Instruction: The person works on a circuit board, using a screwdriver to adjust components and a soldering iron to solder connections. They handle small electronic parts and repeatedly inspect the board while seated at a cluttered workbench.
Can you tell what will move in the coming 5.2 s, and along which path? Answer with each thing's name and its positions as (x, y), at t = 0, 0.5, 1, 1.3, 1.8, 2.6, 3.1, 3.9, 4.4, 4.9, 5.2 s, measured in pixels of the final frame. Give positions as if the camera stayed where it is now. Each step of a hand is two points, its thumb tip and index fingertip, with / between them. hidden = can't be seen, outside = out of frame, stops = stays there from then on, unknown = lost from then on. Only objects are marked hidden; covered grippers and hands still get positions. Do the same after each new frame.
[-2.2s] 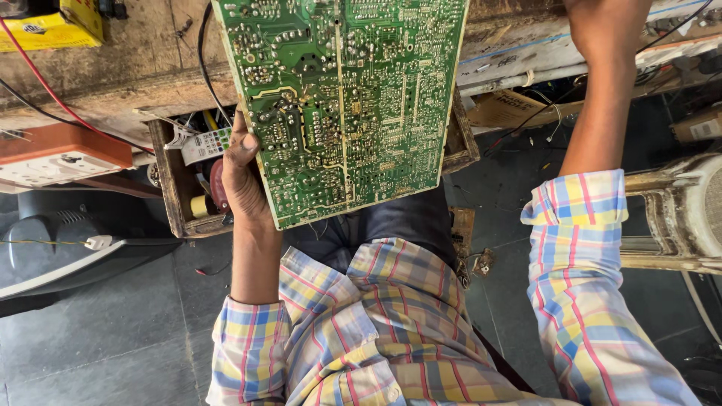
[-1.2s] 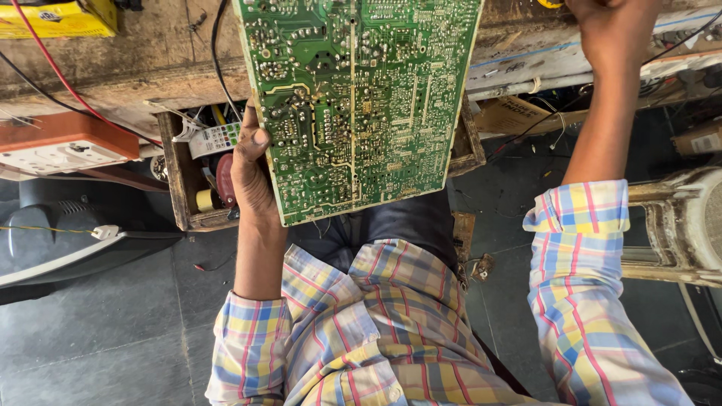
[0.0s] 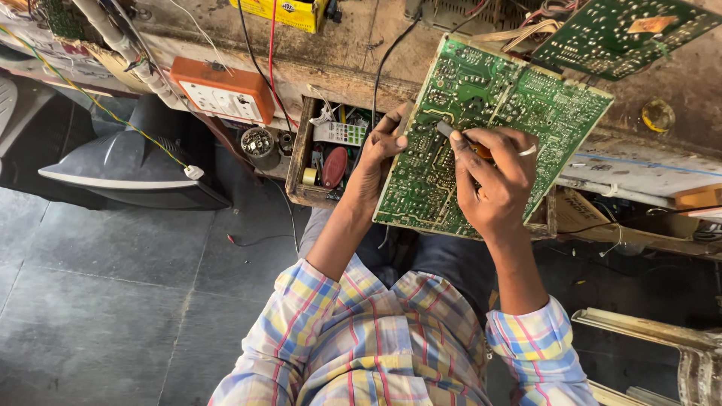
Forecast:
small orange-handled tool: (468, 142) (469, 146) (463, 143) (463, 146) (457, 146) (679, 145) (678, 130) (678, 110) stops
right hand: (458, 147)/(452, 137) (460, 148)/(453, 136) (457, 150)/(449, 136) (456, 148)/(449, 134) (448, 151)/(442, 138) (682, 136)/(693, 144) (716, 108)/(720, 106) outside outside outside outside

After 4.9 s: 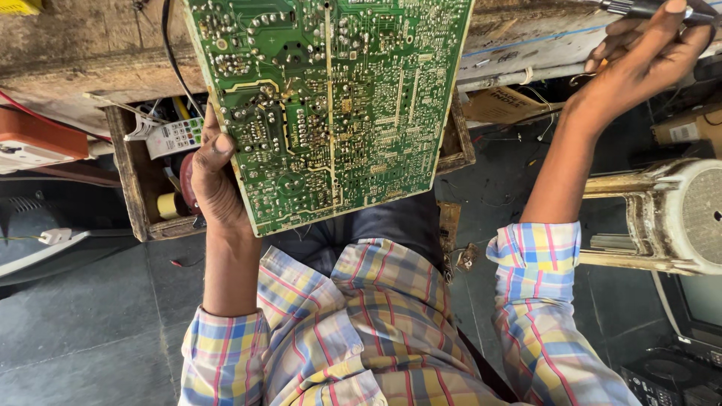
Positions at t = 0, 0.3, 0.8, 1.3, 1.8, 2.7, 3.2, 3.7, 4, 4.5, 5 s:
large green circuit board: (332, 104) (331, 101) (332, 96) (319, 95) (315, 92) stops
black-handled soldering iron: (632, 8) (632, 5) outside (573, 52) (261, 211) (205, 225) (208, 222) (207, 221) (212, 216) (208, 219) (206, 220)
left hand: (229, 141)/(237, 82) (227, 141)/(235, 86) (226, 139)/(234, 81) (211, 138)/(218, 73) (225, 132)/(226, 70) (225, 137)/(229, 73) (227, 136)/(230, 73) (233, 135)/(231, 74) stops
right hand: (675, 18)/(665, 8) (674, 11)/outside (684, 8)/(664, 11) (646, 51)/(628, 43) (460, 106)/(456, 96) (427, 106)/(429, 94) (431, 104)/(430, 92) (429, 104)/(428, 95) (428, 96)/(428, 91) stops

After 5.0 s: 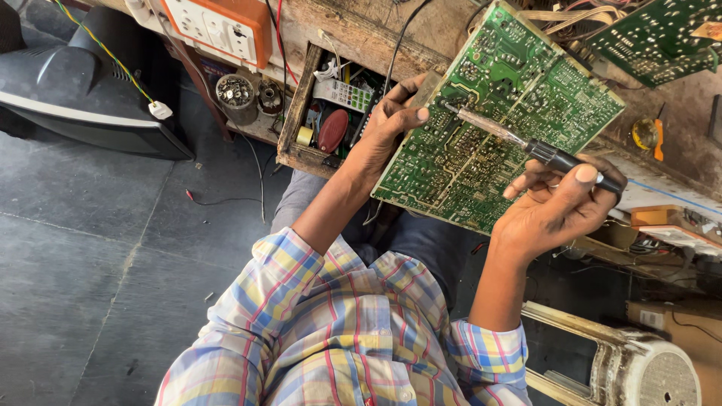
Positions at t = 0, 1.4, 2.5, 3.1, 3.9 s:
black-handled soldering iron: (534, 148) (559, 148) (550, 151) stops
right hand: (591, 173)/(581, 168) (617, 175)/(602, 175) (604, 182)/(594, 177) (598, 182)/(589, 181) (606, 182)/(594, 178)

